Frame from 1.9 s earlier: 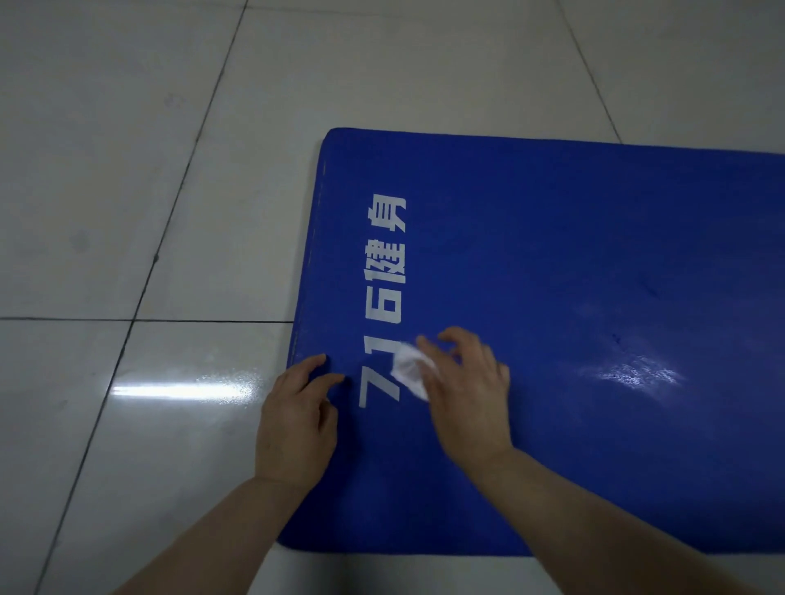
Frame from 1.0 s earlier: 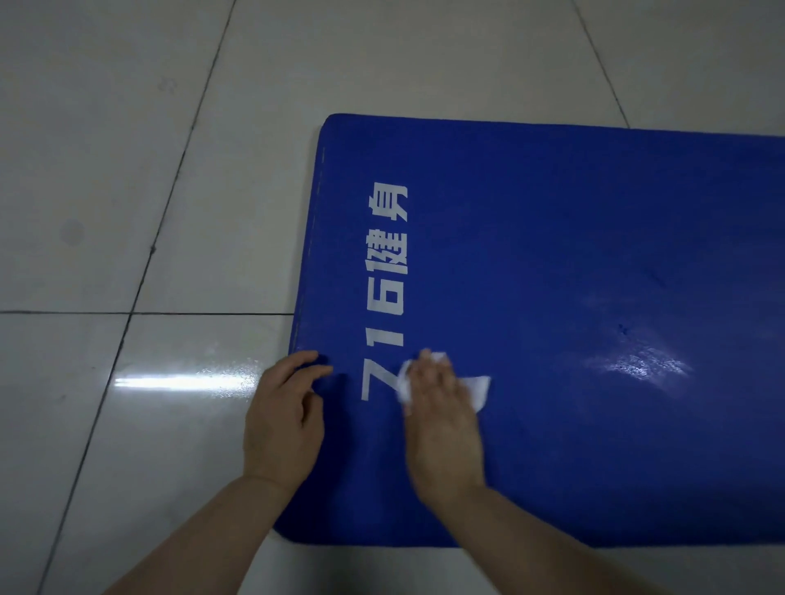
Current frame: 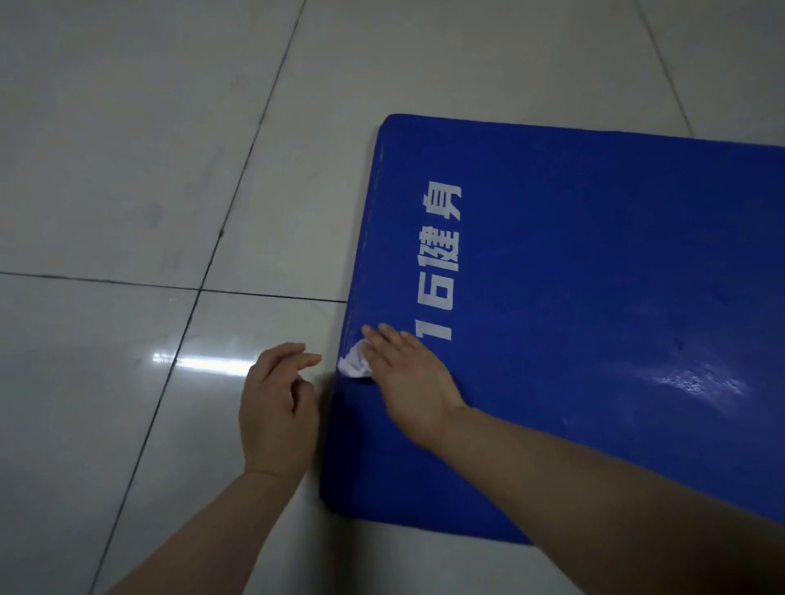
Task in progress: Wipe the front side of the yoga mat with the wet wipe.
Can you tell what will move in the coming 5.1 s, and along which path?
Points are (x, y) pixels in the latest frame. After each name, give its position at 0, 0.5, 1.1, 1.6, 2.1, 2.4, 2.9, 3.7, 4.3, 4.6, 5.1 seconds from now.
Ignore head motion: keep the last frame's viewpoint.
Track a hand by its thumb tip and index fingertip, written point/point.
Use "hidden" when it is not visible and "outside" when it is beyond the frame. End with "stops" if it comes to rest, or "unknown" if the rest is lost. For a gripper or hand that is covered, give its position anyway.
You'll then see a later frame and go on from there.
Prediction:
white wet wipe: (361, 359) (426, 407) (425, 414) (448, 430) (443, 479) (388, 447) (480, 450) (418, 484) (367, 394) (413, 514) (500, 488)
left hand: (294, 380)/(316, 361) (328, 395)/(353, 373) (365, 399)/(386, 380) (342, 407)/(365, 391) (336, 404)/(358, 388) (334, 395)/(356, 377) (341, 398)/(362, 381) (350, 392)/(373, 378) (331, 367)/(354, 348) (354, 393)/(376, 376) (421, 398)/(441, 379)
right hand: (387, 370)/(358, 322) (474, 481)/(434, 416) (414, 470)/(402, 401) (445, 477)/(430, 423) (471, 511)/(428, 474) (333, 496)/(322, 483) (536, 496)/(465, 461) (447, 529)/(407, 512) (362, 455)/(340, 420) (438, 528)/(409, 528) (517, 483)/(485, 471)

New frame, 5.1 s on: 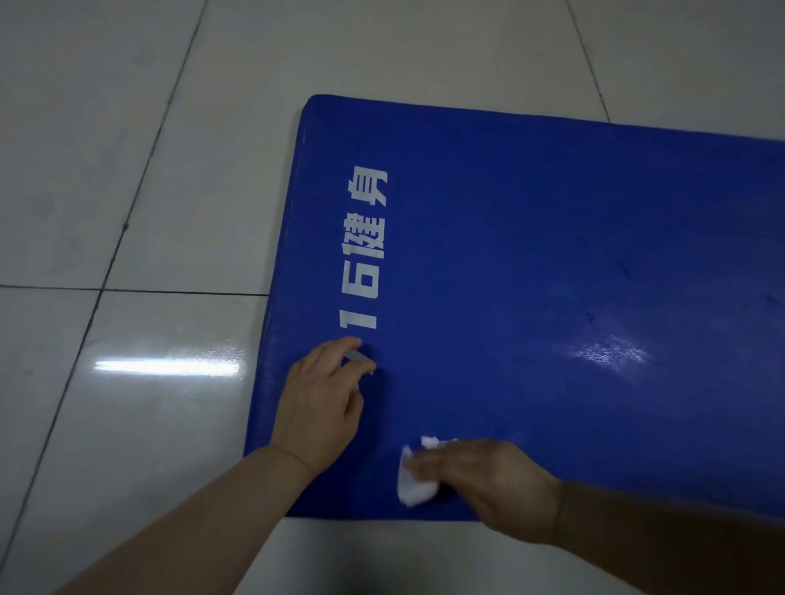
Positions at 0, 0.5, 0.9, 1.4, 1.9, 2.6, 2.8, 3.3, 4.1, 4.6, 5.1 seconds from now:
white wet wipe: (421, 471) (416, 407) (417, 403) (485, 127) (519, 116) (522, 115) (521, 116) (520, 120) (426, 110) (481, 118) (529, 139)
left hand: (346, 389)/(366, 368) (375, 382)/(384, 357) (402, 283)/(417, 268) (441, 188)/(432, 159) (437, 195)/(428, 184) (435, 180)/(430, 154) (435, 159)/(426, 135) (428, 166)/(420, 154) (421, 160)/(409, 152) stops
right hand: (436, 465)/(407, 456) (443, 454)/(405, 406) (433, 418)/(405, 406) (494, 142)/(487, 120) (530, 142)/(513, 108) (522, 141)/(525, 109) (519, 142)/(522, 109) (527, 141)/(521, 116) (435, 129)/(433, 91) (480, 145)/(483, 99) (532, 169)/(535, 126)

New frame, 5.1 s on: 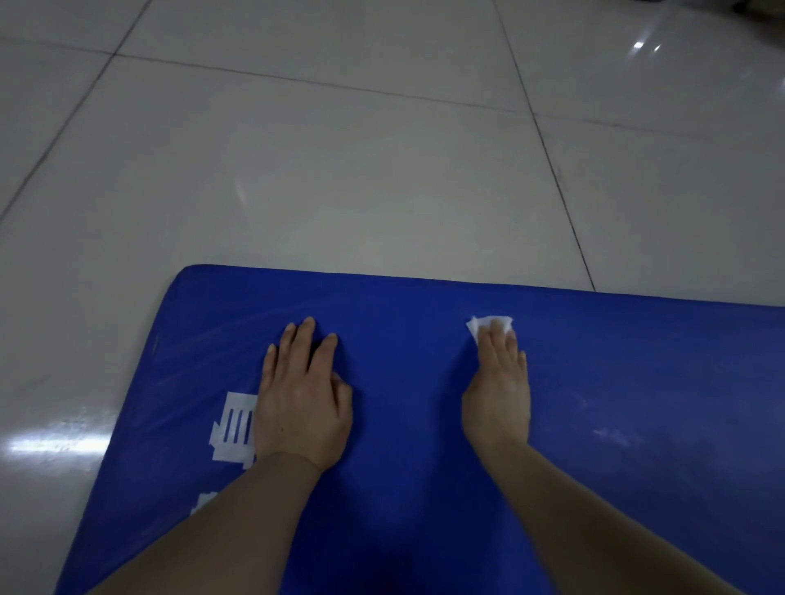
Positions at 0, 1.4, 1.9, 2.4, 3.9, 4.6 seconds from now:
white wet wipe: (491, 329) (381, 349) (337, 363) (320, 378) (463, 414) (496, 439)
left hand: (330, 374)/(324, 344) (306, 406)/(294, 366) (304, 402)/(294, 361) (302, 400)/(293, 362) (285, 506)/(298, 451) (286, 505)/(294, 450)
right hand: (495, 371)/(498, 313) (401, 394)/(383, 333) (349, 403)/(342, 342) (318, 456)/(312, 382) (470, 471)/(473, 400) (495, 500)/(500, 423)

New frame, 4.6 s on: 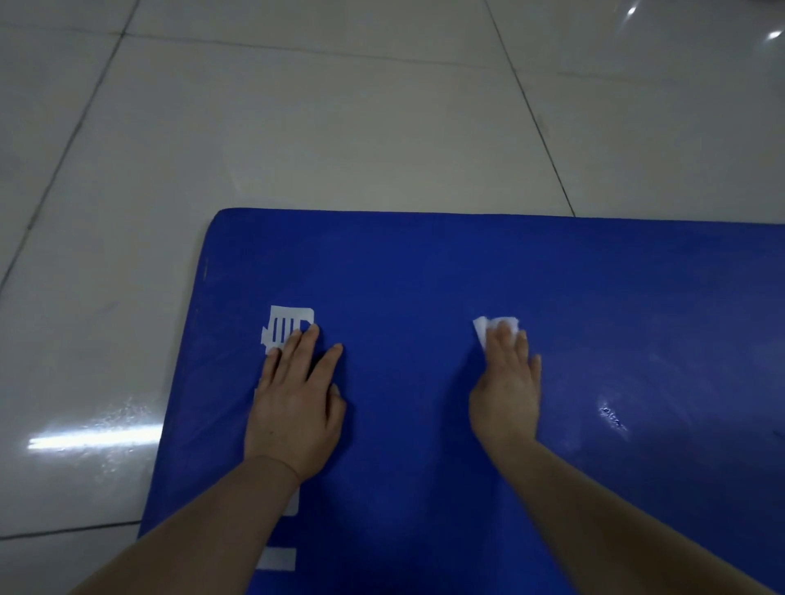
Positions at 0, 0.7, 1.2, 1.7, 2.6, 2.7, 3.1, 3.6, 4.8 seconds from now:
white wet wipe: (495, 330) (423, 360) (512, 376) (518, 380) (358, 459) (376, 455) (430, 418) (428, 394) (434, 419)
left hand: (329, 384)/(329, 352) (328, 384)/(328, 352) (328, 383)/(328, 352) (341, 477)/(340, 435) (341, 489)/(340, 449) (340, 488)/(339, 451) (342, 486)/(336, 452) (344, 486)/(336, 455) (338, 497)/(338, 455)
right hand: (497, 378)/(498, 317) (422, 433)/(419, 351) (510, 434)/(509, 363) (525, 435)/(523, 369) (364, 542)/(345, 462) (405, 531)/(383, 449) (410, 495)/(424, 425) (409, 441)/(431, 398) (426, 463)/(433, 395)

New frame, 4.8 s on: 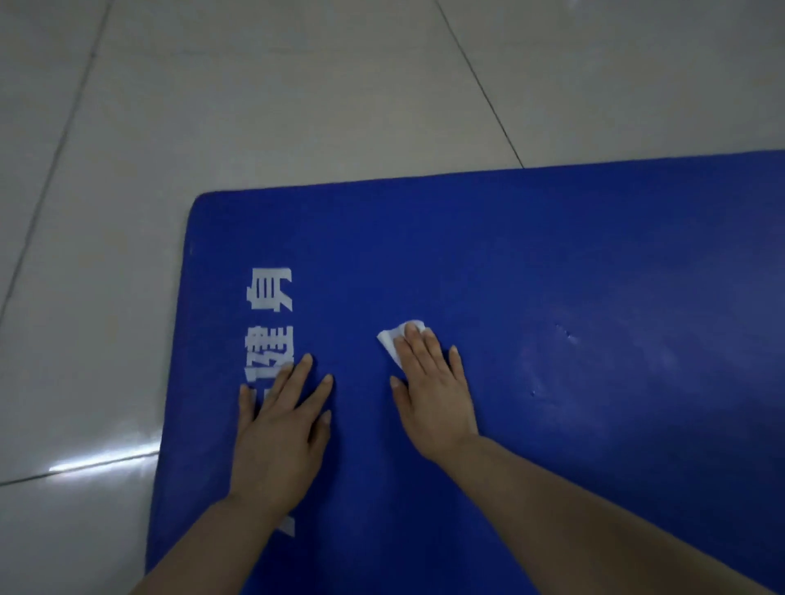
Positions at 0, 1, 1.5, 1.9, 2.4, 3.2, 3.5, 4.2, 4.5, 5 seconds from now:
white wet wipe: (401, 340) (407, 368) (511, 380) (409, 426) (329, 471) (518, 457) outside outside outside (461, 589)
left hand: (325, 413)/(325, 387) (278, 495)/(293, 459) (280, 509)/(299, 462) (298, 490)/(315, 453) (283, 509)/(302, 470) (287, 534)/(304, 490) (280, 541)/(298, 495) (290, 542)/(309, 497) (281, 553)/(298, 510) (286, 557)/(304, 513)
right hand: (394, 370)/(401, 324) (415, 412)/(408, 356) (514, 432)/(513, 367) (449, 493)/(422, 423) (368, 543)/(335, 471) (536, 512)/(529, 441) outside/(311, 586) outside outside outside/(452, 576)

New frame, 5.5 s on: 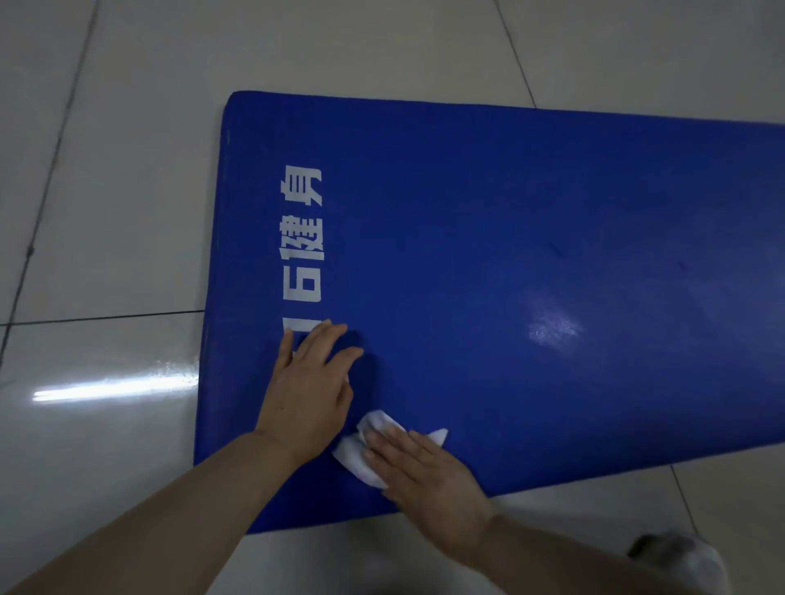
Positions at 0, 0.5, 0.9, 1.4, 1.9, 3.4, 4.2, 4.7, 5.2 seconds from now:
white wet wipe: (380, 448) (462, 245) (471, 223) (429, 111) (486, 105) (532, 123) (495, 128) stops
left hand: (332, 387)/(349, 354) (358, 319)/(371, 285) (413, 168)/(408, 129) (418, 163)/(405, 156) (416, 164)/(404, 157) (416, 161)/(405, 157) (415, 160)/(405, 156) (413, 163)/(405, 155) (407, 164)/(402, 133)
right hand: (390, 466)/(372, 434) (450, 266)/(455, 235) (470, 235)/(463, 202) (425, 130)/(418, 97) (474, 114)/(477, 95) (524, 142)/(524, 122) (487, 143)/(485, 129) (486, 145)/(483, 134) (482, 150)/(482, 135)

